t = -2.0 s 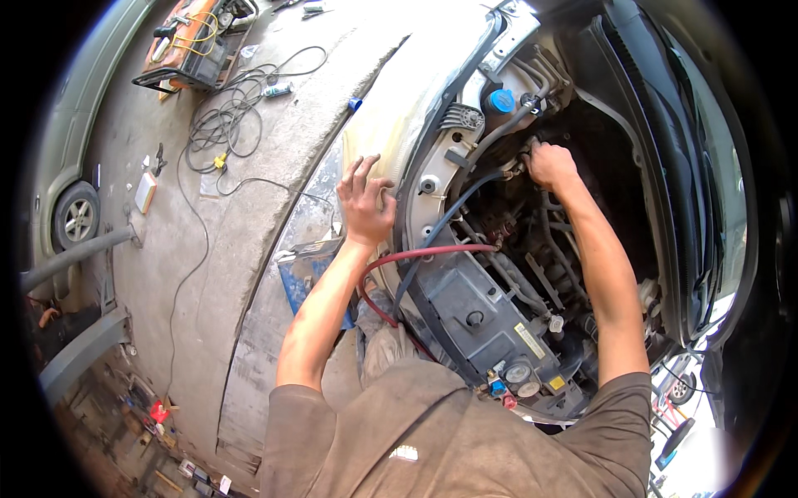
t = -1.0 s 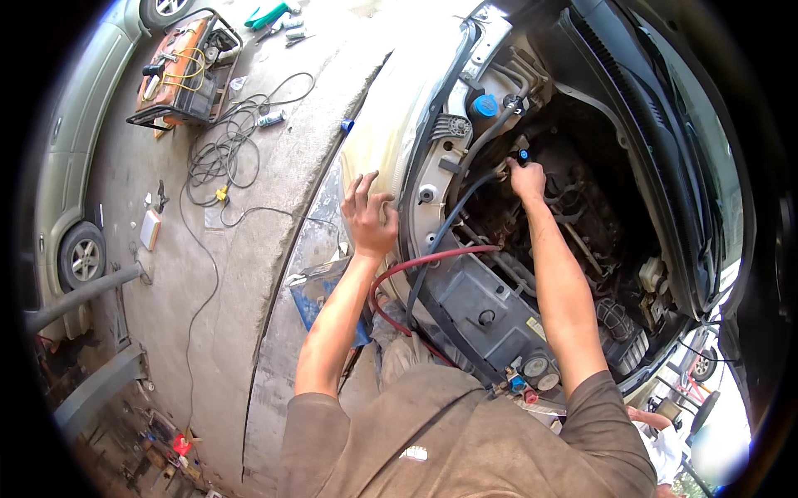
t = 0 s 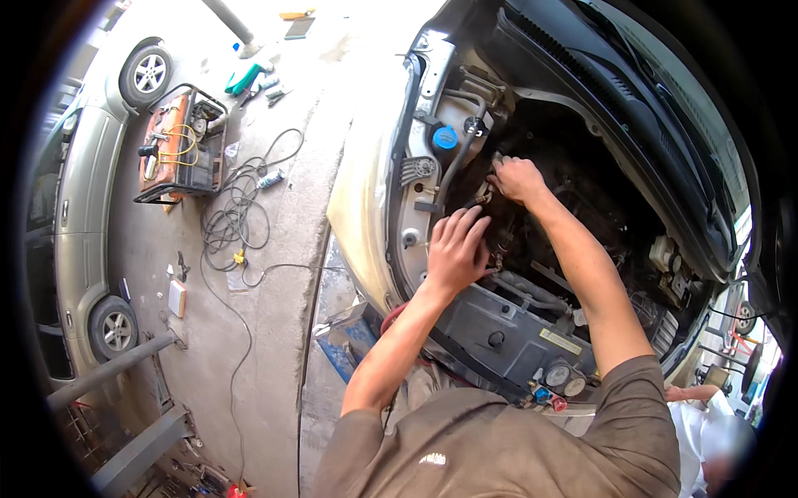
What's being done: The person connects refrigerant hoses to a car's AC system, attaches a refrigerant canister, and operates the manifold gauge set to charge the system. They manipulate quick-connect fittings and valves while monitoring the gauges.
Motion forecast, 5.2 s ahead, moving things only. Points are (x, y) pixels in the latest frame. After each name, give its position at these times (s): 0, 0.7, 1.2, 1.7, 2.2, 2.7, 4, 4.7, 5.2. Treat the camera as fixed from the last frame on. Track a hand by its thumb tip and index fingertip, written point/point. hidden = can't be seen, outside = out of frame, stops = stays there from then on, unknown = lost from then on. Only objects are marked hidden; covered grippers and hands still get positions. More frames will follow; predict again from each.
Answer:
blue refrigerant hose with coupler: (471, 203) (444, 240) (441, 242) (439, 234) (430, 387) stops
manifold gauge set: (556, 387) (556, 387) (556, 387) (556, 387) (552, 386) (549, 380) (546, 369) (547, 377) (550, 378)
left hand: (468, 235)/(471, 213) (481, 202)/(478, 200) (482, 197)/(477, 195) (482, 214)/(484, 196) (520, 392)/(529, 379) (530, 378)/(524, 362) (519, 372)/(526, 359) (487, 386)/(482, 367) (460, 369)/(437, 365)
right hand: (490, 177)/(500, 169) (484, 172)/(493, 179) (482, 181)/(491, 181) (548, 230)/(546, 234) (538, 399)/(552, 395) (537, 386)/(553, 379) (537, 383)/(542, 373) (540, 390)/(545, 381) (554, 393)/(558, 382)

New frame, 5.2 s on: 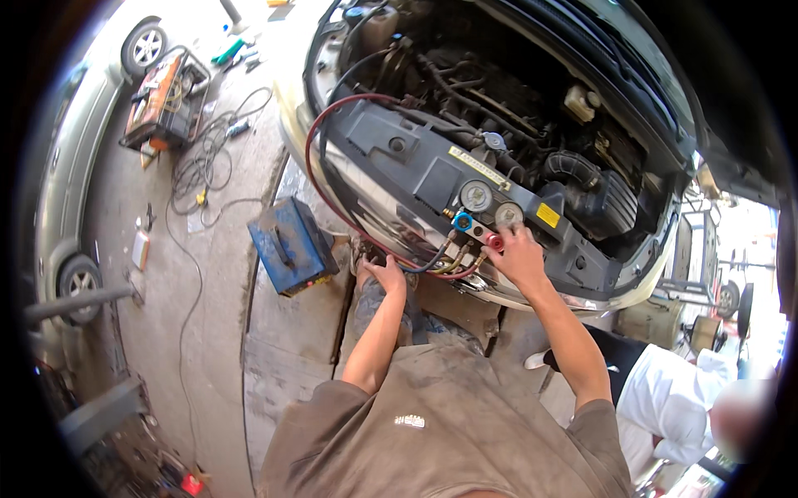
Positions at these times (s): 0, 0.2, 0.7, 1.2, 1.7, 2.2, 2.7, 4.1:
left hand: (389, 254)/(365, 254) (385, 255)/(394, 255) (384, 251)/(395, 253) (386, 250)/(397, 251) (386, 251)/(397, 251) (379, 253)/(378, 254) (339, 172)/(311, 156) (354, 148)/(361, 131)
right hand: (497, 249)/(499, 235) (494, 258)/(491, 243) (504, 246)/(498, 229) (496, 251)/(492, 236) (499, 252)/(497, 234) (501, 255)/(492, 236) (448, 164)/(451, 150) (416, 117)/(432, 123)

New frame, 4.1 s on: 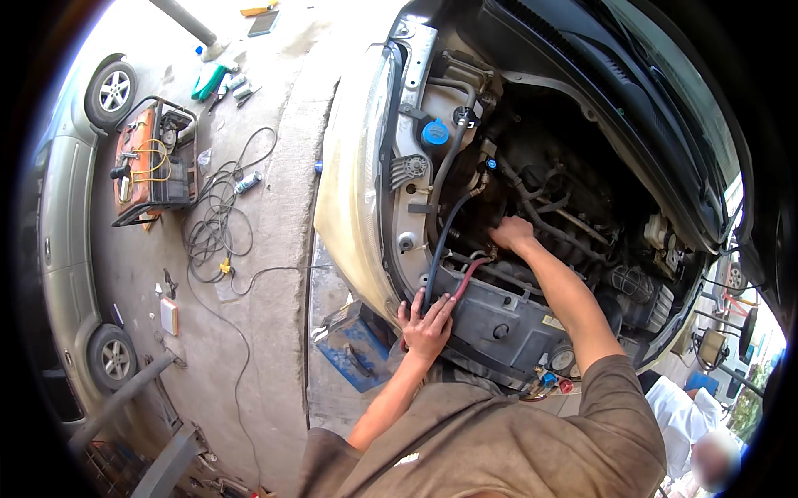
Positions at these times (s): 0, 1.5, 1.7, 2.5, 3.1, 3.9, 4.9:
blue refrigerant hose with coupler: (435, 259) (435, 259) (435, 259) (444, 412) (434, 410) stops
red refrigerant hose: (461, 286) (461, 286) (461, 286) (441, 434) (426, 408) stops
yellow charging hose: (528, 396) (528, 396) (528, 396) (468, 326) (492, 412) (502, 432) (483, 467)
refrigerant can with red tap: hidden hidden hidden (418, 328) (418, 328) (418, 328) outside
left hand: (444, 313)/(451, 299) (430, 318)/(422, 304) (423, 328)/(399, 316) (437, 416)/(441, 418) (451, 428)/(453, 416) (473, 466)/(475, 460) (457, 497)/outside
right hand: (489, 231)/(502, 229) (531, 334)/(521, 329) (524, 410)/(518, 404) (448, 343)/(456, 332) (521, 417)/(508, 422) (458, 451)/(437, 456) (478, 484)/(471, 477)

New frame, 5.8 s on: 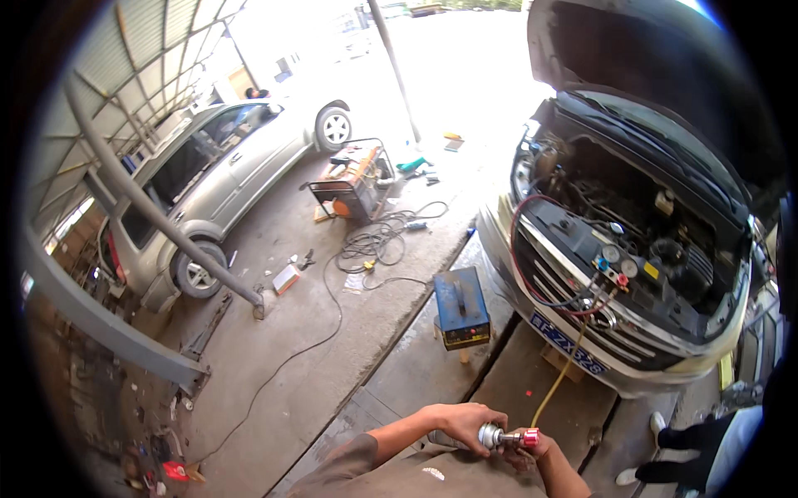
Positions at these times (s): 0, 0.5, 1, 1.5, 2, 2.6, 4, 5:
yellow charging hose: (556, 383) (557, 381) (558, 375) (560, 380) (562, 384) (563, 386) (558, 386) (491, 397)
refrigerant can with red tap: (490, 437) (463, 420) (463, 423) (465, 428) (462, 431) (469, 425) (413, 401) (451, 289)
left hand: (484, 454)/(499, 434) (485, 397)/(486, 407) (493, 408)/(486, 396) (496, 415)/(491, 401) (496, 423)/(495, 405) (499, 416)/(498, 403) (417, 372)/(416, 378) (469, 276)/(466, 279)
right hand: (513, 441)/(498, 453) (495, 391)/(485, 400) (501, 398)/(495, 412) (506, 402)/(499, 419) (505, 410)/(503, 424) (513, 407)/(506, 417) (490, 377)/(481, 381) (464, 339)/(465, 341)

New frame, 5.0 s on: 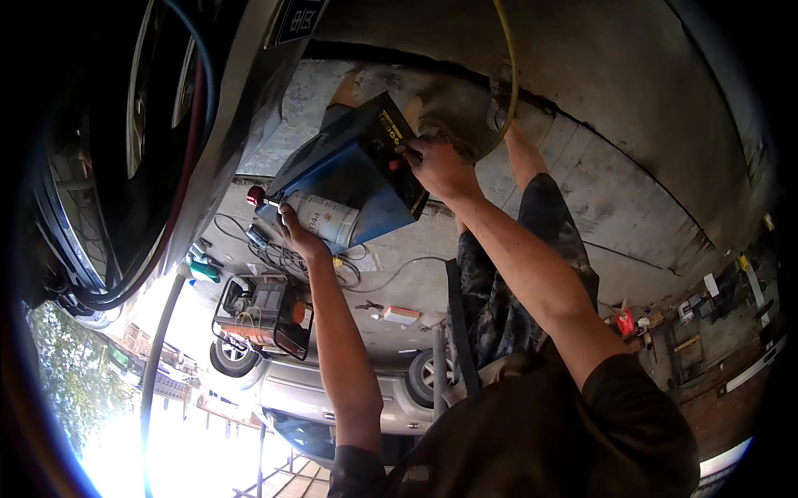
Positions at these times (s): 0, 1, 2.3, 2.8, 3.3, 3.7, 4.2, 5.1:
yellow charging hose: (514, 68) (516, 101) (540, 107) (519, 93) (534, 90) (544, 78) (531, 76) (536, 74)
refrigerant can with red tap: (322, 219) (324, 198) (331, 192) (337, 189) (341, 184) (347, 181) stops
left hand: (281, 208)/(287, 198) (284, 198)/(280, 201) (291, 192)/(288, 198) (299, 186)/(290, 195) (304, 180)/(295, 188) (310, 174)/(298, 184) stops
right hand: (404, 153)/(406, 147) (420, 196)/(423, 192) (425, 194)/(429, 192) (428, 188)/(435, 190) (445, 192)/(449, 197) (436, 180)/(443, 172) (445, 175)/(447, 190) (440, 176)/(451, 168)

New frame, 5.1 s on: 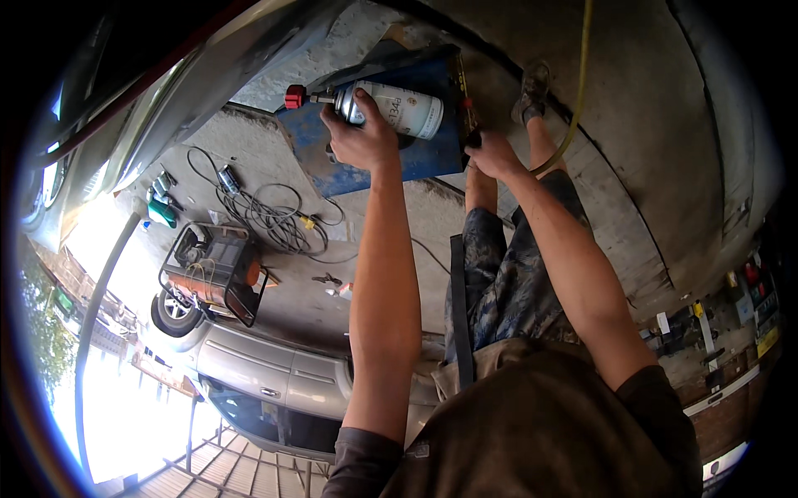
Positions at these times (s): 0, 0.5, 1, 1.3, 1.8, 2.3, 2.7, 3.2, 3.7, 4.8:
yellow charging hose: (582, 81) (585, 80) (581, 81) (578, 80) (577, 83) (587, 88) (587, 91) (601, 98) (594, 110) (587, 89)
refrigerant can with red tap: (395, 110) (397, 109) (396, 111) (395, 111) (391, 111) (393, 112) (394, 109) (393, 108) (391, 110) (354, 120)
left hand: (361, 89)/(332, 101) (363, 89)/(331, 101) (362, 90)/(331, 103) (362, 90)/(332, 101) (358, 89)/(328, 100) (358, 91)/(330, 104) (360, 89)/(331, 103) (360, 89)/(330, 101) (359, 88)/(330, 102) (311, 119)/(290, 125)
right hand: (466, 144)/(475, 141) (468, 142)/(477, 146) (462, 160)/(470, 156) (470, 145)/(471, 146) (462, 144)/(463, 156) (462, 154)/(470, 147) (468, 156)/(473, 144) (469, 145)/(470, 148) (459, 147)/(468, 152) (398, 134)/(396, 100)

